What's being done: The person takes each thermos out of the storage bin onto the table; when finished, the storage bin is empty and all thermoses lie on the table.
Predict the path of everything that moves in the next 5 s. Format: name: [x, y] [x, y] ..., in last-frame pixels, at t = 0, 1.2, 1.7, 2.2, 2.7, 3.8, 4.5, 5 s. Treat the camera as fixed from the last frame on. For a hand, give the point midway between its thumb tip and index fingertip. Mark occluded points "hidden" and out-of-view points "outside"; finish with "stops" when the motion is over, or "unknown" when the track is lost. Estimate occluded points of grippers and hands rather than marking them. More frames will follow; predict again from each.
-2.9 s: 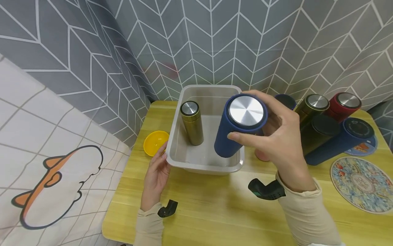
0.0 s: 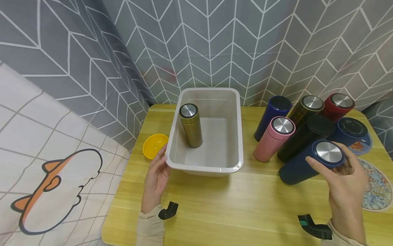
right hand: [319, 153] [323, 153] [324, 153] [332, 151] [338, 145] [253, 116] [224, 103] [216, 98]

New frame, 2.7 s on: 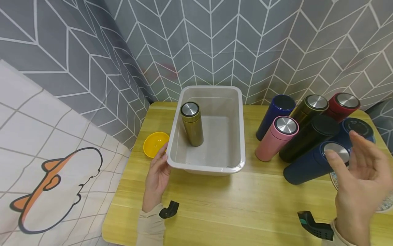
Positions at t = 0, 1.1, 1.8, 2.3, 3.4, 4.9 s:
right hand: [343, 146] [256, 115] [227, 102] [219, 97] [188, 111] [189, 113]

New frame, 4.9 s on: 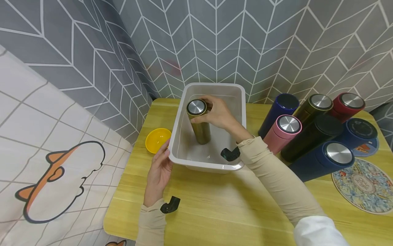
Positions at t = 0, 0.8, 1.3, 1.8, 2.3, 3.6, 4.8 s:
gold thermos with silver lid: [200, 123] [202, 117] [203, 119] [216, 120] [241, 125] [293, 151] [281, 163]
right hand: [192, 110] [196, 104] [199, 106] [214, 107] [244, 114] [307, 140] [287, 155]

